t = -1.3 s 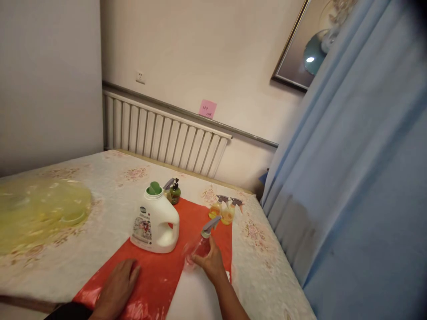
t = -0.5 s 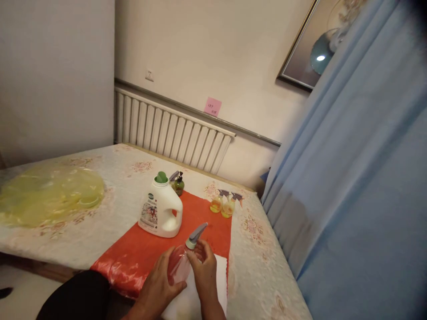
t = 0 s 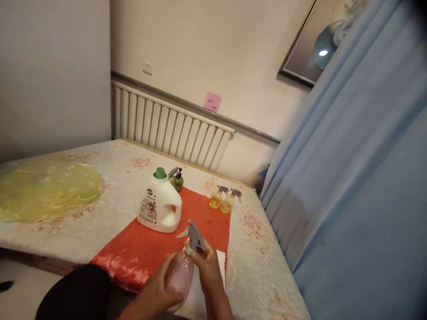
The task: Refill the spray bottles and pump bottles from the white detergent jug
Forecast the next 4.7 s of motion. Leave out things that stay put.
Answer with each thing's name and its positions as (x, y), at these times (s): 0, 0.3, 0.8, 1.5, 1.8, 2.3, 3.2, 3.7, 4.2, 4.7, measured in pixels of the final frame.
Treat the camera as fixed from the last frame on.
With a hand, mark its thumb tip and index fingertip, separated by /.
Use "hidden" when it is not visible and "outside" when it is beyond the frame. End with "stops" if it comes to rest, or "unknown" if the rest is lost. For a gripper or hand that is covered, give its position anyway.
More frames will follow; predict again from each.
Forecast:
pink translucent spray bottle: (179, 278) (179, 279) (176, 280) (162, 255) (163, 245) (164, 246) (164, 249) (165, 249) (165, 249) (167, 246)
grey trigger spray head with tube: (194, 238) (195, 240) (193, 242) (231, 223) (219, 235) (217, 226) (194, 235) stops
white detergent jug with green spout: (159, 204) (159, 204) (159, 204) (159, 204) (159, 204) (159, 204) (159, 204) (152, 202) (177, 194) (216, 246)
left hand: (175, 292)/(178, 254) (173, 295)/(179, 256) (170, 297)/(178, 258) (163, 264)/(158, 240) (166, 252)/(158, 233) (166, 255)/(161, 234) (160, 261)/(158, 237) (161, 263)/(161, 236) (161, 260)/(160, 237) (163, 259)/(159, 236)
right hand: (189, 252)/(190, 241) (187, 255)/(191, 245) (187, 254)/(190, 243) (224, 231)/(229, 225) (217, 240)/(219, 238) (212, 232)/(215, 226) (184, 218)/(186, 208) (164, 201)/(166, 200) (188, 190)/(193, 190) (222, 234)/(227, 234)

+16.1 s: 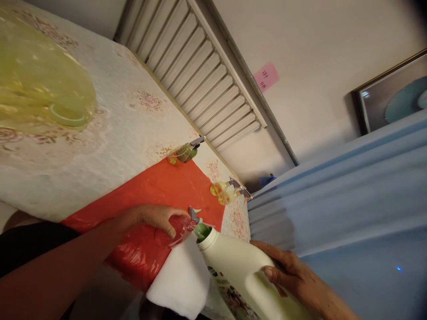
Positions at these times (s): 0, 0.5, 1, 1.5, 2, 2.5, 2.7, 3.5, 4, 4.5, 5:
white detergent jug with green spout: (242, 276) (243, 277) (243, 277) (243, 277) (243, 277) (243, 277) (243, 277) (243, 277) (243, 277) (229, 275) (229, 221)
right hand: (262, 267)/(248, 244) (262, 267)/(248, 244) (262, 268)/(248, 244) (262, 267)/(248, 244) (262, 267)/(248, 243) (262, 266)/(247, 243) (262, 265)/(248, 243) (262, 265)/(247, 242) (262, 264)/(247, 241) (248, 281)/(241, 269) (247, 230)/(245, 221)

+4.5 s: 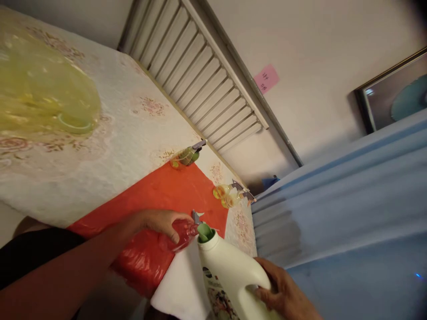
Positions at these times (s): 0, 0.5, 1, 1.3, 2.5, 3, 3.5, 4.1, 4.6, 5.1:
grey trigger spray head with tube: (197, 218) (197, 218) (197, 218) (197, 218) (228, 210) (250, 217) (208, 225) (204, 225) stops
white detergent jug with green spout: (235, 281) (233, 225) (195, 181) (182, 182) stops
right hand: (254, 288)/(247, 274) (252, 233)/(250, 224) (211, 196)/(212, 192) (197, 198)/(200, 189) (223, 217)/(223, 214) (241, 223)/(244, 214) (197, 231)/(199, 223) (194, 232)/(195, 226) (195, 232)/(195, 223) (194, 232)/(196, 222)

